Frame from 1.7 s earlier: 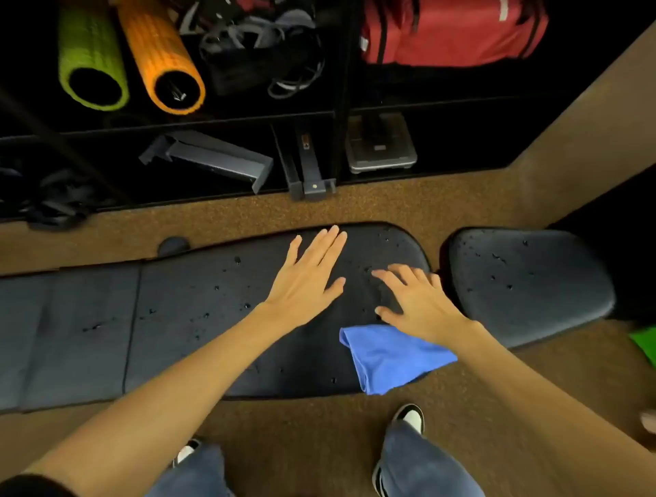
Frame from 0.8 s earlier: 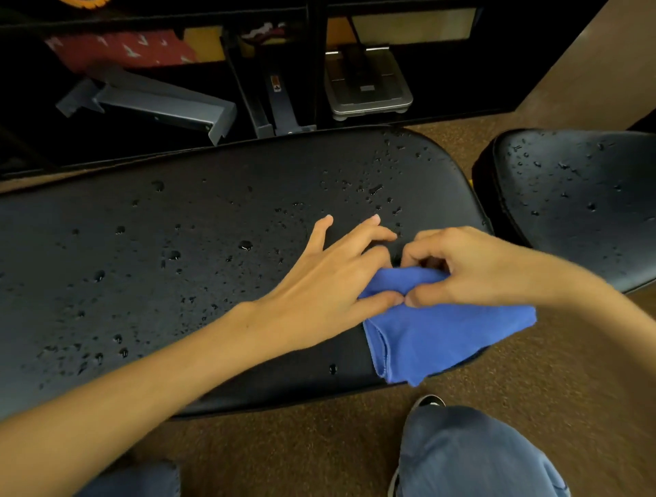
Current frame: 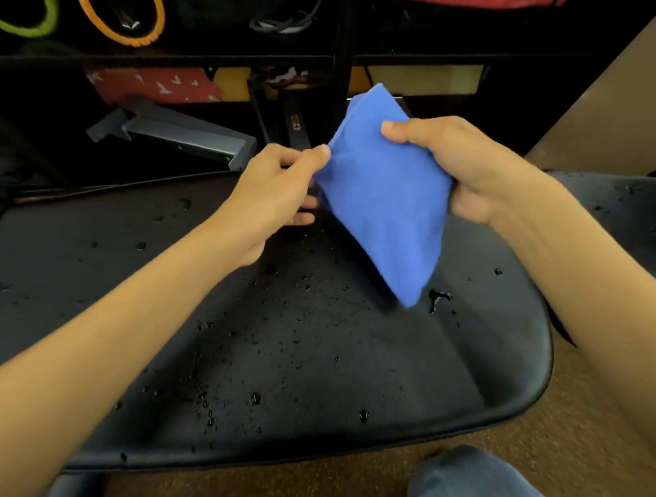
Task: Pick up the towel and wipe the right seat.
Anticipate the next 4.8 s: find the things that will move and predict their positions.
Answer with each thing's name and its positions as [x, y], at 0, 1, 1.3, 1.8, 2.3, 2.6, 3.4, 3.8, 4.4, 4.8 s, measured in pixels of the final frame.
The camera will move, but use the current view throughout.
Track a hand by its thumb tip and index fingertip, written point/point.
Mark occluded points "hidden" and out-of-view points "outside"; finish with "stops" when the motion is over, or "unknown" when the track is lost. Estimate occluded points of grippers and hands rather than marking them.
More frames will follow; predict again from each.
blue towel: [390, 195] [509, 189] outside outside outside outside outside outside outside outside
left hand: [325, 144]/[320, 162] [520, 110]/[512, 129] outside [556, 202]/[532, 169] [564, 193]/[551, 157] [567, 195]/[551, 157] [566, 195]/[549, 156] [565, 192]/[549, 153] [566, 194]/[548, 156] [564, 196]/[545, 158]
right hand: [378, 130]/[368, 144] [526, 108]/[518, 72] outside outside outside outside outside [655, 186]/[650, 165] outside outside

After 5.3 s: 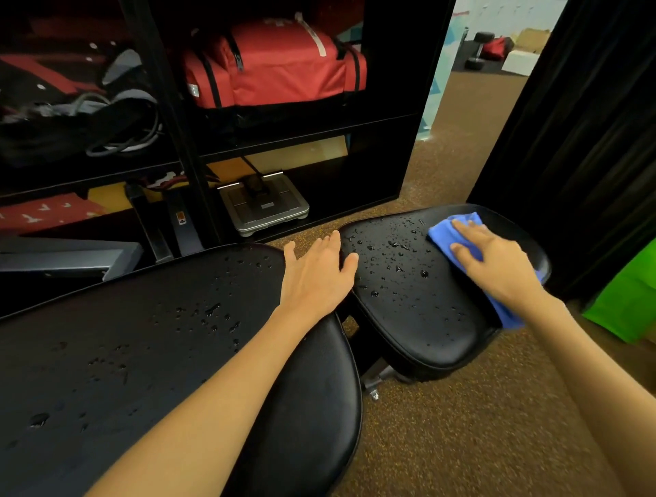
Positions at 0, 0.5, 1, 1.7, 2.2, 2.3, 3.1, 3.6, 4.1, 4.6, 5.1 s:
blue towel: [477, 261] [502, 251] [520, 274] [508, 283] [452, 235] [450, 243] [442, 249] [434, 235] [481, 250] [476, 293] [495, 265]
left hand: [353, 250]/[337, 228] [340, 283]/[325, 265] [344, 282]/[330, 259] [347, 278]/[332, 257] [347, 278]/[331, 257] [348, 279]/[332, 257] [350, 278]/[331, 257] [350, 276]/[331, 258] [350, 278]/[329, 257] [351, 276]/[332, 241] [350, 278]/[330, 243]
right hand: [456, 246]/[451, 220] [492, 223]/[500, 211] [511, 242]/[510, 224] [494, 255]/[485, 234] [432, 210]/[421, 194] [431, 223]/[419, 206] [422, 229]/[407, 213] [411, 209]/[399, 196] [467, 223]/[461, 206] [454, 272]/[437, 247] [473, 237]/[465, 219]

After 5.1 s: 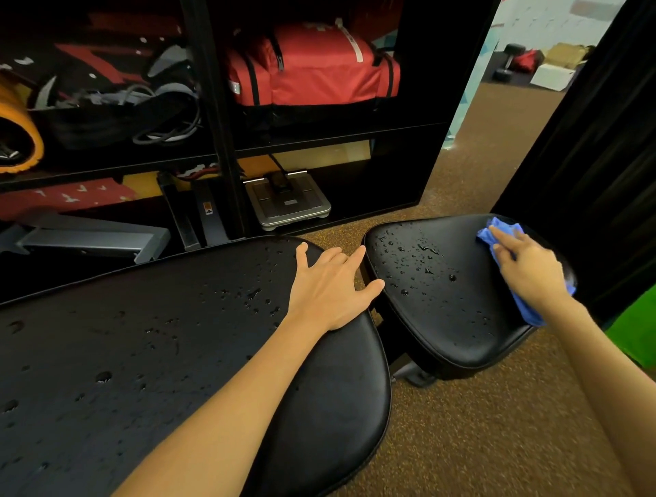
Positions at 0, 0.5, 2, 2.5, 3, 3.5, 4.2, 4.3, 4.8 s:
blue towel: [518, 275] [530, 291] [515, 336] [482, 353] [509, 298] [510, 288] [476, 273] [485, 262] [431, 238]
right hand: [498, 246]/[491, 228] [519, 264]/[506, 247] [507, 302]/[496, 285] [472, 322]/[462, 302] [501, 259]/[494, 247] [498, 248]/[488, 235] [457, 251]/[444, 235] [469, 234]/[458, 221] [410, 213]/[397, 203]

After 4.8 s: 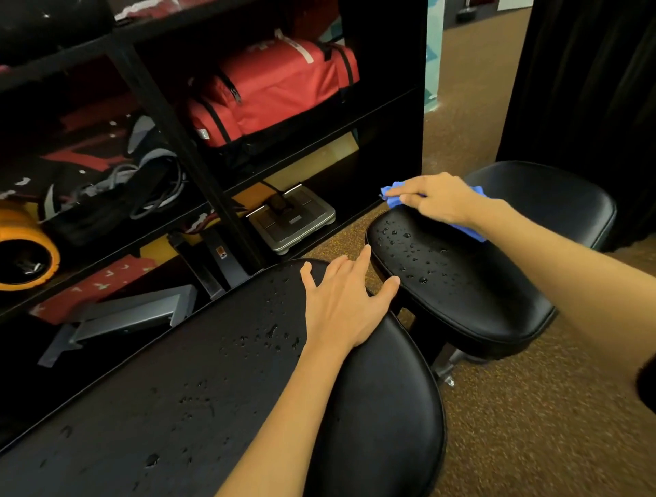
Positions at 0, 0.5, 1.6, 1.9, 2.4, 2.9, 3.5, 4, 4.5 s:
blue towel: [436, 210] [467, 201] [441, 237] [476, 212] [448, 236] [456, 215] [500, 221] [473, 261] [498, 235]
right hand: [404, 192]/[388, 186] [439, 173]/[426, 168] [417, 219]/[396, 207] [450, 185]/[437, 176] [423, 226]/[402, 208] [422, 197]/[409, 185] [473, 194]/[461, 178] [437, 246]/[419, 228] [471, 212]/[465, 194]

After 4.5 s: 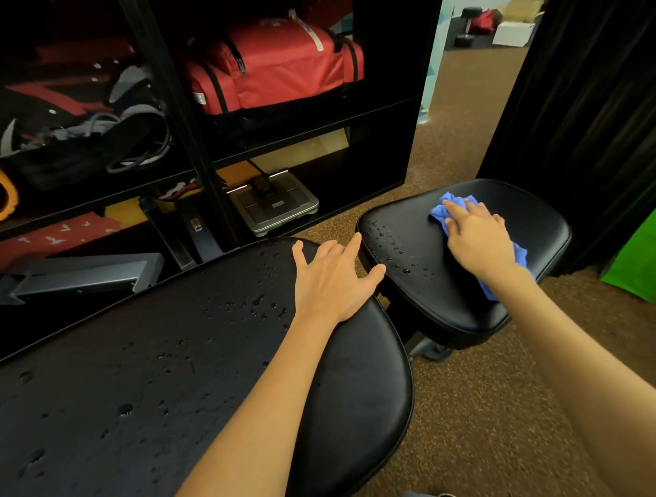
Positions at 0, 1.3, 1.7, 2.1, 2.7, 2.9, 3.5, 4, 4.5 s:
blue towel: [474, 244] [468, 309] [436, 264] [460, 312] [407, 245] [424, 273] [402, 260] [462, 264] [421, 291]
left hand: [381, 260]/[357, 228] [380, 259]/[357, 230] [358, 260]/[355, 230] [355, 261]/[357, 229] [358, 261]/[358, 268] [362, 260]/[358, 271] [351, 257]/[349, 233] [356, 274]/[339, 244] [356, 273]/[338, 245]
right hand: [454, 219]/[450, 203] [446, 296]/[417, 284] [407, 238]/[391, 226] [435, 291]/[411, 280] [377, 214]/[366, 206] [387, 253]/[371, 242] [366, 238]/[353, 227] [427, 233]/[418, 216] [391, 296]/[373, 276]

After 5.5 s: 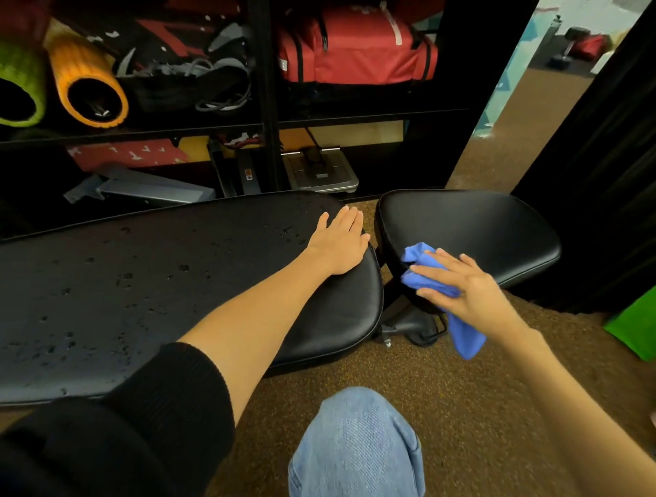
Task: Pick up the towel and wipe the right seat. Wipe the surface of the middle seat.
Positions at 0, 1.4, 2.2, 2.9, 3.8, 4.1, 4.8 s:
blue towel: [446, 297] [450, 276] [452, 279] [436, 275] [334, 299] stops
left hand: [364, 234]/[358, 210] [363, 233]/[357, 210] [364, 234]/[358, 211] [361, 235]/[366, 212] [236, 284]/[247, 256] [242, 282]/[249, 253] [272, 261]/[275, 228]
right hand: [422, 289]/[412, 267] [426, 243]/[448, 226] [420, 275]/[440, 262] [439, 247]/[444, 248] [326, 256]/[337, 234] [319, 241]/[332, 226] [321, 229]/[337, 227]

